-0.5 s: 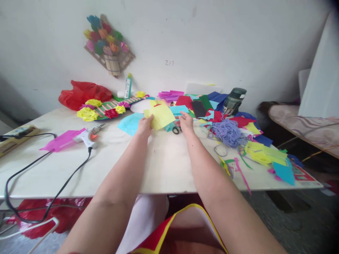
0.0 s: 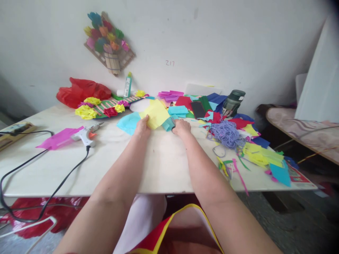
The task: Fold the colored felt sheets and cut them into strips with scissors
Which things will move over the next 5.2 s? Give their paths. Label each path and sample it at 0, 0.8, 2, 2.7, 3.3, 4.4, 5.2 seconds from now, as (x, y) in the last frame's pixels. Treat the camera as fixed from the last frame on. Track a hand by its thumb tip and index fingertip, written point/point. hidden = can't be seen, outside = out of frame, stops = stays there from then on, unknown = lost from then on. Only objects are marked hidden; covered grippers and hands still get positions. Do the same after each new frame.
yellow felt sheet: (156, 114) (155, 115) (179, 112) (177, 111) (171, 111) (171, 113) (169, 111)
light blue felt sheet: (168, 125) (168, 125) (172, 125) (169, 124) (165, 126) (162, 126) (161, 128)
black-handled scissors: (175, 128) hidden (190, 128) stops
left hand: (149, 115)/(149, 111) (149, 116)/(148, 112) (169, 123)/(166, 117) (161, 131)/(163, 128) (158, 130)/(161, 123) (151, 124)/(151, 124) (153, 128)/(153, 124)
right hand: (175, 129)/(175, 123) (187, 126)/(188, 122) (185, 113)/(183, 112) (185, 113)/(181, 112) (179, 113)/(175, 110) (178, 115)/(176, 113) (176, 112)/(174, 112)

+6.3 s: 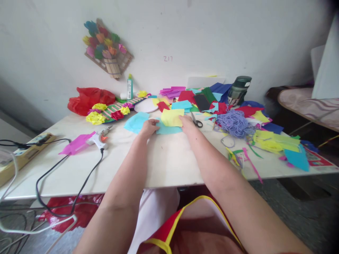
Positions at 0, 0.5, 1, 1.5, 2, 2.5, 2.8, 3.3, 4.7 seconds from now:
yellow felt sheet: (172, 118) (172, 114) (169, 122) (169, 122) (168, 124) (168, 123) stops
right hand: (177, 117)/(178, 115) (178, 113)/(179, 110) (175, 121)/(174, 119) (178, 122)/(177, 114) (175, 125)/(172, 121) (174, 125)/(173, 121) (174, 125)/(172, 120) (173, 126)/(171, 121) (169, 129)/(169, 122)

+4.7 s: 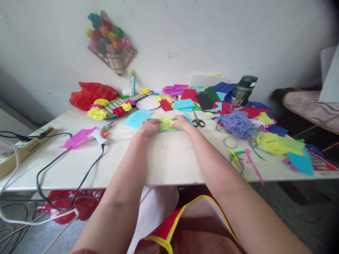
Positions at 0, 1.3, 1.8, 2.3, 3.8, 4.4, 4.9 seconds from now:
right hand: (171, 127)/(171, 120) (175, 125)/(173, 120) (177, 125)/(174, 120) (179, 125)/(174, 119) (181, 125)/(175, 120) (174, 120)/(170, 114) (161, 128)/(162, 122)

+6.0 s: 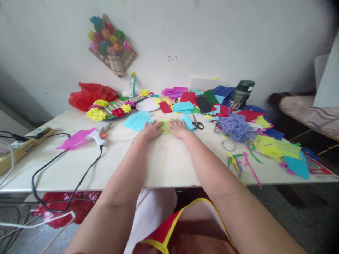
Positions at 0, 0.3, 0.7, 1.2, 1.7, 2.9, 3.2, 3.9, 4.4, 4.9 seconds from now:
right hand: (168, 127)/(169, 121) (168, 127)/(171, 121) (173, 125)/(175, 120) (186, 118)/(186, 114) (166, 128)/(165, 122) stops

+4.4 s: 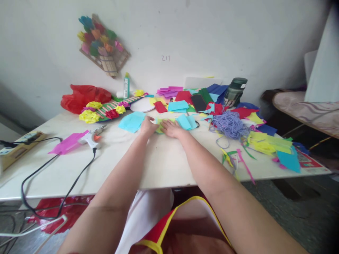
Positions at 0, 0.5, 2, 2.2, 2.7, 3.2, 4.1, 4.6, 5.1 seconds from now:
yellow felt sheet: (160, 126) (159, 126) (158, 125) (158, 124) (166, 126) (166, 127) (168, 129) (167, 127) (164, 128)
left hand: (157, 125)/(154, 120) (157, 127)/(156, 121) (154, 128)/(153, 121) (154, 126)/(155, 118) (160, 121)/(158, 115) (161, 126)/(159, 116) (163, 125)/(160, 118) (158, 121)/(155, 118) (160, 126)/(159, 127)

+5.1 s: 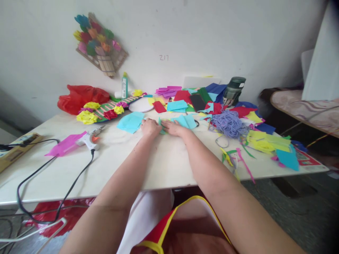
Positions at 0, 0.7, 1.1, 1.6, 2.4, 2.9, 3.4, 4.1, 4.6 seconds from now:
yellow felt sheet: (164, 128) (165, 127) (166, 127) (166, 128) (166, 130) (165, 128) (165, 122) (160, 119) hidden
light blue felt sheet: (180, 122) (180, 123) (180, 123) (182, 123) (183, 122) (183, 121) (175, 122) (171, 119) hidden
black-handled scissors: (197, 123) (197, 123) (197, 123) (197, 123) (197, 123) (197, 123) (197, 123) (189, 120) (189, 113)
left hand: (159, 126)/(158, 127) (160, 127)/(161, 126) (162, 124)/(163, 127) (164, 128)/(162, 125) (164, 128)/(160, 130) (164, 125)/(160, 125) (161, 121)/(160, 121) (157, 118)/(157, 120) unknown
right hand: (163, 129)/(159, 123) (161, 130)/(163, 119) (162, 133)/(164, 118) (166, 127)/(163, 121) (165, 127)/(161, 123) (166, 127)/(162, 121) (184, 114)/(182, 109) (190, 120)/(192, 116) (190, 116)/(190, 110)

